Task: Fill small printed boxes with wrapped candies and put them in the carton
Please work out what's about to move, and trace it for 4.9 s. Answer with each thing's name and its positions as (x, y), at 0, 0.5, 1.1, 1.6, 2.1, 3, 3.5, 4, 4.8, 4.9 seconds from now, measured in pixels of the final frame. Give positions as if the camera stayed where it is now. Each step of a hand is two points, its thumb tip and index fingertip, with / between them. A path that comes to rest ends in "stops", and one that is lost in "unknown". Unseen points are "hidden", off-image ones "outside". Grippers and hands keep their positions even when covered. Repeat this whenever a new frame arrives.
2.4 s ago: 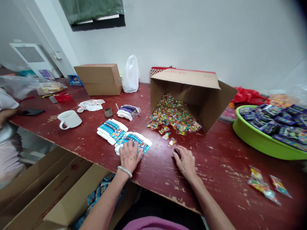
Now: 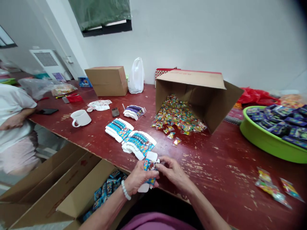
small blue printed box: (150, 171) (157, 170) (157, 180) (155, 179) (156, 179) (157, 181) (151, 165) (164, 189) (154, 181) (153, 181)
clear-wrapped orange and yellow candy: (177, 141) (177, 141) (177, 141) (177, 141) (177, 141) (176, 142) (169, 157) (166, 167) hidden hidden
left hand: (161, 173)/(158, 170) (157, 170)/(150, 155) (157, 167)/(156, 164) (152, 160)/(162, 164) (154, 162)/(165, 166) (161, 180)/(158, 168) (149, 159)/(142, 154) (166, 191)/(168, 177) (151, 158)/(161, 164) (151, 158)/(161, 161)
right hand: (156, 165)/(155, 163) (160, 160)/(160, 155) (159, 164)/(159, 161) (160, 165)/(162, 171) (158, 165)/(160, 167) (176, 141)/(178, 140) (173, 154)/(174, 156) (170, 160)/(169, 162) (166, 166)/(162, 163) (162, 171)/(158, 165)

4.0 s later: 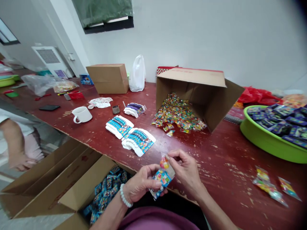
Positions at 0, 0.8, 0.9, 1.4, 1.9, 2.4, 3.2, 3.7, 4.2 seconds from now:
small blue printed box: (161, 181) (153, 174) (152, 174) (151, 174) (152, 176) (151, 178) (145, 175) hidden hidden
left hand: (164, 186)/(166, 172) (149, 154)/(160, 160) (149, 154)/(160, 157) (151, 156)/(155, 158) (150, 156)/(159, 157) (151, 158)/(159, 156) (143, 155)/(149, 154) (104, 169)/(99, 164) (124, 155)/(123, 149)
right hand: (168, 156)/(167, 159) (164, 162)/(161, 159) (160, 166)/(157, 161) (161, 166)/(161, 157) (156, 163)/(156, 164) (154, 166)/(155, 166) (146, 183)/(140, 161) (146, 146)/(153, 136) (154, 137)/(155, 141)

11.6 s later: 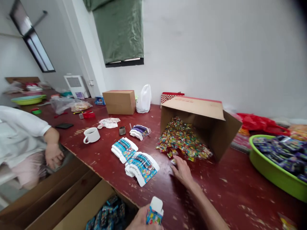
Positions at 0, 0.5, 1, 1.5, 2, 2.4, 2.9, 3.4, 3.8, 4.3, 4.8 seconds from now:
small blue printed box: (154, 215) (152, 204) (160, 215) (156, 213) (153, 213) (154, 218) (155, 222) (155, 225) (155, 228) (150, 216) hidden
clear-wrapped colorful candy: (174, 162) (168, 177) (163, 193) hidden hidden hidden hidden hidden hidden hidden hidden
left hand: (163, 224)/(163, 216) (160, 199)/(158, 196) (170, 212)/(168, 203) (166, 210)/(165, 199) (154, 190)/(157, 189) (153, 190)/(162, 196) (156, 195)/(163, 191) (158, 197)/(166, 193) (157, 201)/(165, 193) (149, 188)/(157, 186) (110, 196)/(109, 191)
right hand: (172, 167)/(171, 159) (170, 172)/(168, 169) (163, 185)/(165, 190) (160, 199)/(158, 202) (162, 202)/(158, 200) (161, 201)/(160, 194) (159, 206)/(159, 204) (159, 206)/(163, 210) (157, 224)/(156, 212) outside/(146, 195) (151, 176)/(157, 164)

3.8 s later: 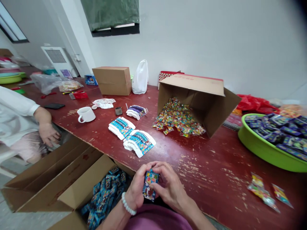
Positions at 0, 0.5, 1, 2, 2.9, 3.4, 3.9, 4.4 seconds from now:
small blue printed box: (151, 185) (147, 177) hidden hidden hidden hidden hidden hidden
small blue printed box: (145, 146) (145, 146) (145, 146) (147, 164) (150, 164) (150, 175) (148, 177) (145, 178)
left hand: (153, 166)/(160, 160) (146, 157)/(153, 155) (109, 164)/(108, 161) (143, 157)/(153, 160) (156, 169)/(155, 164) (151, 169)/(151, 160) (150, 165)/(145, 158) (145, 158)/(156, 159)
right hand: (153, 182)/(152, 173) (147, 188)/(143, 162) (147, 149)/(153, 139) (158, 150)/(158, 152) (153, 160)/(153, 164) (155, 159)/(154, 162) (152, 160)/(152, 162) (148, 165)/(150, 165)

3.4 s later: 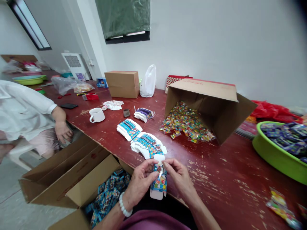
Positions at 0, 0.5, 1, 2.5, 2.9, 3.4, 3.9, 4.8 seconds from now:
small blue printed box: (159, 178) (157, 180) (154, 181) (152, 190) (137, 193) (151, 174) (148, 175) (146, 179)
clear-wrapped yellow candy: hidden hidden hidden hidden (168, 145) (158, 166) hidden hidden
left hand: (160, 173)/(159, 163) (159, 168)/(153, 160) (154, 160)/(164, 163) (154, 192)/(154, 183) (138, 203)/(140, 194) (155, 182)/(157, 173) (149, 162)/(154, 164) (147, 162)/(154, 160)
right hand: (164, 163)/(162, 166) (161, 163)/(161, 166) (158, 168)/(159, 169) (172, 138)/(170, 133) (170, 140)/(168, 140) (158, 160)/(158, 158) (162, 163)/(159, 155) (153, 166)/(152, 161)

